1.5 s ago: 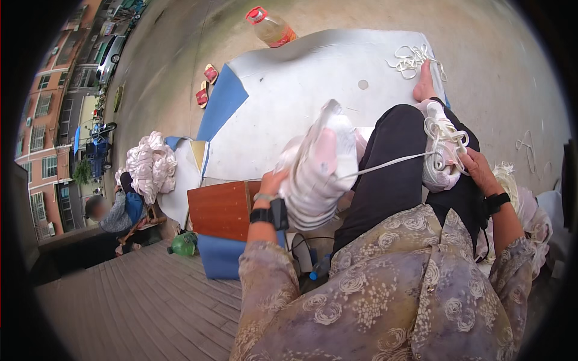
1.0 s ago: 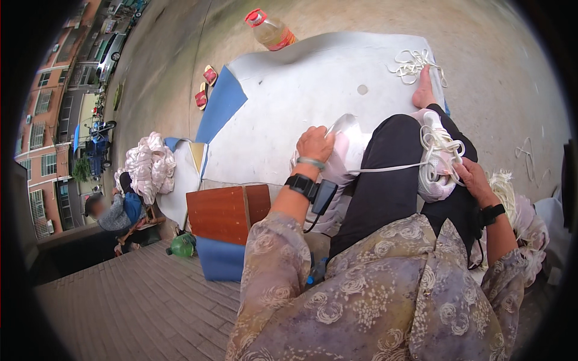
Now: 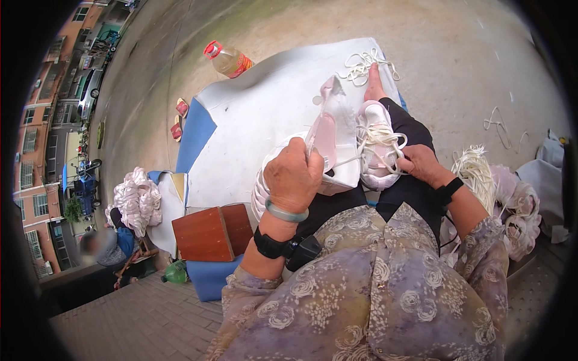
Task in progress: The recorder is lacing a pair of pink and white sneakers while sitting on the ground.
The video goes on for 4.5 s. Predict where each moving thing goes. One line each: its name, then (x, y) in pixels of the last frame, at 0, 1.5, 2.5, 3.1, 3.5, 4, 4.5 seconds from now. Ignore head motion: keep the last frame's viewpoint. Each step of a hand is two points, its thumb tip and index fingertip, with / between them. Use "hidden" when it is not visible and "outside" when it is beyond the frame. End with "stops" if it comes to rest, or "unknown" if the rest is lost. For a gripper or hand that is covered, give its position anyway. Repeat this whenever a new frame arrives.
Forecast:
laced pink and white sneaker upper: (379, 147) (393, 161) (383, 139) (377, 126) (377, 126) hidden hidden
pink and white sneaker upper: (331, 143) (369, 140) (364, 142) (346, 155) (355, 158) (375, 146) (377, 157)
left hand: (314, 153)/(305, 159) (366, 179)/(381, 169) (333, 154)/(327, 157) (335, 103)/(333, 100) (318, 128)/(320, 128) (345, 176)/(336, 176) (346, 173)/(339, 175)
right hand: (400, 160)/(403, 160) (393, 154)/(395, 152) (373, 156)/(371, 156) (355, 165)/(350, 170) (380, 183)/(371, 183) (397, 167)/(381, 163) (401, 179)/(384, 178)

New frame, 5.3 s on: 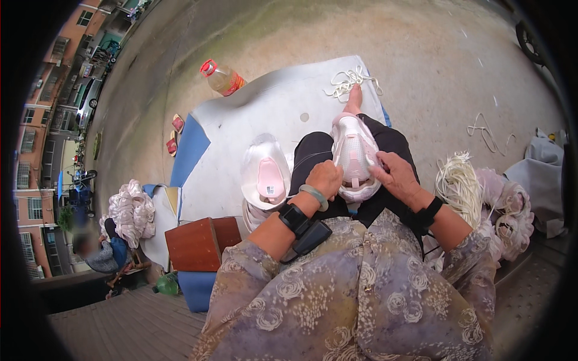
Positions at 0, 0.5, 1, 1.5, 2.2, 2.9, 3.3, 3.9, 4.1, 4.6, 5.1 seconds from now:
white shoelace: hidden hidden hidden hidden (482, 225) (520, 273) (554, 264) (409, 180) (402, 181) (371, 176) (389, 156)
left hand: (339, 168)/(333, 180) (342, 175)/(333, 173) (340, 174)/(333, 179) (325, 173)/(325, 174) (314, 168)/(316, 166) (310, 157)/(310, 156) (305, 143)/(308, 142) (372, 192)/(373, 196) (340, 186)/(339, 191) (358, 177)/(359, 175) (337, 166)/(337, 167)
right hand: (375, 167)/(381, 159) (367, 184)/(373, 171) (379, 171)/(381, 166) (474, 225)/(473, 224) (471, 234)/(471, 236) (537, 291)/(536, 287) (558, 239)/(556, 230) (443, 175)/(442, 182) (472, 176)/(471, 179) (379, 178)/(379, 178) (443, 147)/(445, 151)

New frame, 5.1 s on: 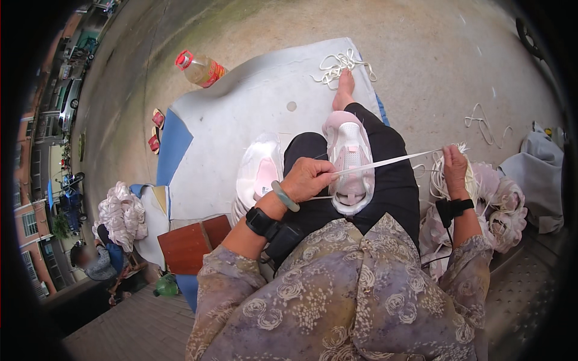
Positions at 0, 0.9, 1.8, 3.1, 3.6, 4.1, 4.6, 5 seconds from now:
white shoelace: (388, 162) (358, 152) (359, 150) (354, 149) (345, 151) (355, 151) (352, 148) (355, 155)
left hand: (333, 177)/(332, 177) (350, 154)/(346, 149) (352, 153)/(349, 148) (349, 154)/(348, 151) (208, 163)/(208, 167) (328, 162)/(333, 155) (179, 138)/(180, 135) (150, 167)/(152, 160)
right hand: (445, 149)/(445, 153) (373, 155)/(370, 151) (368, 152)/(370, 151) (358, 151)/(358, 152) (378, 159)/(376, 148) (394, 157)/(396, 154) (492, 162)/(492, 157) (542, 184)/(543, 175)

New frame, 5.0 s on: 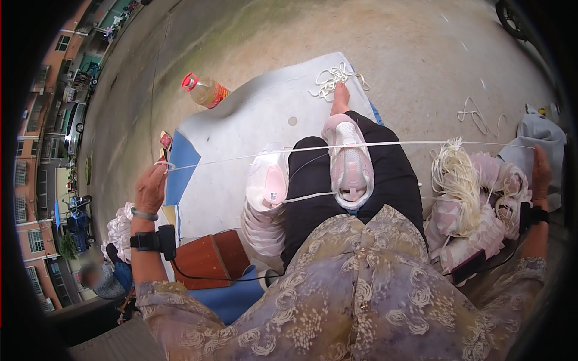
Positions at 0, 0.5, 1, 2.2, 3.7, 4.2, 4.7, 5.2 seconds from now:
white shoelace: (348, 145) (347, 149) (349, 148) (352, 144) (345, 150) (337, 150) (336, 145) (340, 143)
left hand: (163, 174)/(165, 167) (106, 192)/(106, 186) (272, 194)/(269, 202) (343, 162)/(350, 151) (331, 155)/(330, 145) (318, 148)/(322, 154) (336, 150)/(336, 154) (337, 149)/(336, 152)
right hand: (538, 154)/(537, 145) (552, 156)/(551, 148) (409, 150)/(409, 158) (363, 147)/(366, 152) (356, 149)/(362, 152) (354, 165)/(350, 157) (356, 162)/(347, 148) (357, 162)/(347, 146)

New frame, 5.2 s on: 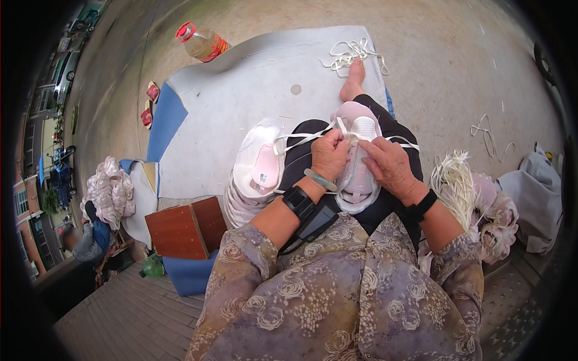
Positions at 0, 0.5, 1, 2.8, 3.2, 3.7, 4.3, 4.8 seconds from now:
left hand: (348, 141)/(346, 144) (353, 152)/(346, 138) (348, 163)/(347, 138) (344, 153)/(348, 144) (346, 155)/(341, 132) (341, 128)/(327, 113) (326, 123)/(326, 105) (332, 138)/(333, 134)
right hand: (368, 162)/(362, 144) (369, 158)/(364, 142) (362, 158)/(359, 145) (353, 150)/(358, 149) (432, 217)/(440, 219) (407, 183)/(411, 174) (395, 173)/(395, 179) (443, 223)/(441, 230)

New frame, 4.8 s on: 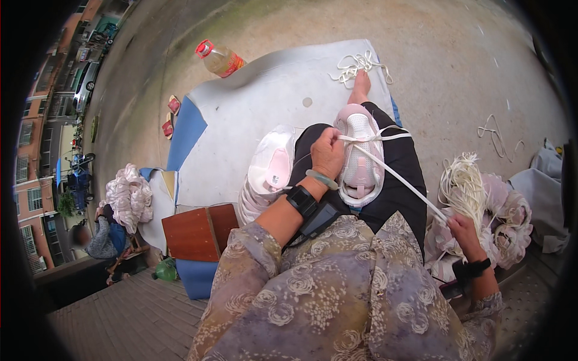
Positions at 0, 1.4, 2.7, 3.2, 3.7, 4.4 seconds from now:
white shoelace: (360, 141) (388, 132) (387, 133) (395, 133) (357, 145) (355, 142)
left hand: (336, 140)/(337, 136) (364, 152)/(365, 142) (367, 151)/(363, 148) (367, 152)/(367, 147) (267, 179)/(265, 176) (147, 201)/(151, 207)
right hand: (450, 220)/(449, 228) (371, 161)/(373, 140) (378, 158)/(378, 149) (381, 157)/(378, 150) (376, 163)/(383, 146) (376, 138)/(375, 134)

